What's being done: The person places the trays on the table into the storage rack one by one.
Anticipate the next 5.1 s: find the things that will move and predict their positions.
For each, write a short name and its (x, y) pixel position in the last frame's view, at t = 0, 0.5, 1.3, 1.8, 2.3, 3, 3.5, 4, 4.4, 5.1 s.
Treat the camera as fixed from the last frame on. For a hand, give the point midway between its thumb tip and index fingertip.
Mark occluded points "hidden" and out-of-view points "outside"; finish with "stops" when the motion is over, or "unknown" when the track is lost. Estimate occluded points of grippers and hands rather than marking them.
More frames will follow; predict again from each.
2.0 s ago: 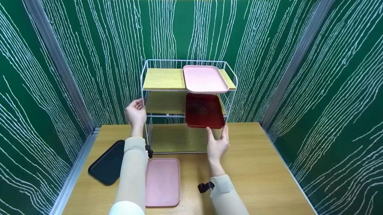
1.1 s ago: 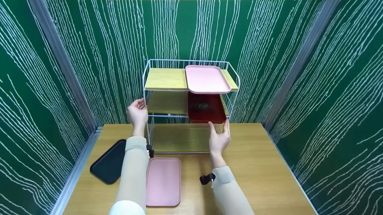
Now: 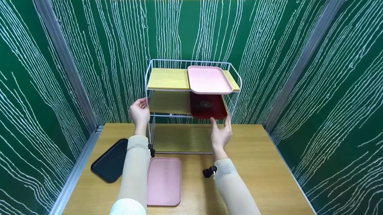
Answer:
left hand: (156, 101) (157, 100) (157, 101) (157, 100) (156, 101) (154, 103) (153, 150) (152, 177) (153, 184) (153, 188)
right hand: (228, 115) (230, 116) (244, 111) (243, 98) (241, 100) stops

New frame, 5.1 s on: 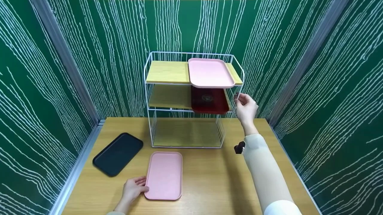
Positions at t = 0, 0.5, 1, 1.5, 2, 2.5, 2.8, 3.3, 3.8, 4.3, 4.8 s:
pink tray: (164, 175) (163, 175) (163, 175) (163, 175) (165, 174) (172, 175) (177, 168) (186, 165) (196, 158) (202, 150) (203, 147)
left hand: (154, 182) (154, 181) (153, 181) (153, 181) (155, 180) (161, 180) (167, 174) (178, 170) (188, 165) (195, 157) (197, 154)

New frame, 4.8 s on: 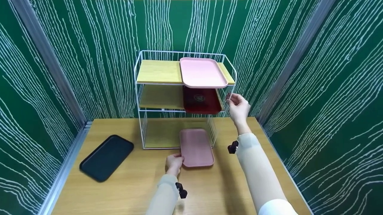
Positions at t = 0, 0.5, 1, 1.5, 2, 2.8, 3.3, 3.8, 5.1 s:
pink tray: (196, 148) (197, 145) (198, 144) (198, 144) (198, 143) (198, 140) (197, 138) (197, 136) (197, 134)
left hand: (190, 155) (191, 152) (195, 153) (196, 159) (198, 161) (199, 156) (199, 154) (197, 153) (196, 151)

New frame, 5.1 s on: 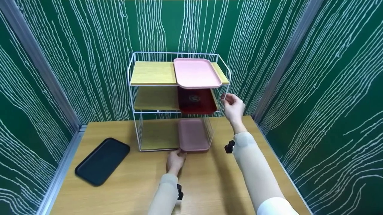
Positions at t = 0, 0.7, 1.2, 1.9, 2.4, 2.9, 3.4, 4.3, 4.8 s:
left hand: (193, 151) (182, 154) (171, 156) (135, 158) (98, 161) (92, 168) (92, 170) (93, 173) (95, 175)

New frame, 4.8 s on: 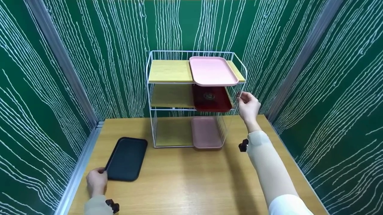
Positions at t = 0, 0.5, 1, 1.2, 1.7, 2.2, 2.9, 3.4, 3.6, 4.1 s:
black tray: (126, 158) (127, 158) (127, 158) (127, 159) (126, 160) (124, 161) (129, 160) (141, 159) (147, 160) (159, 161)
left hand: (113, 169) (116, 168) (116, 169) (115, 170) (114, 172) (113, 176) (118, 173) (127, 174) (134, 173) (146, 170)

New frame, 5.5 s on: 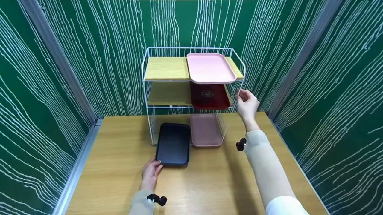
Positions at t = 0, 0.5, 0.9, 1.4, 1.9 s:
black tray: (173, 144) (172, 140) (173, 137) (172, 135) (173, 132)
left hand: (166, 158) (166, 153) (167, 150) (168, 147) (169, 144)

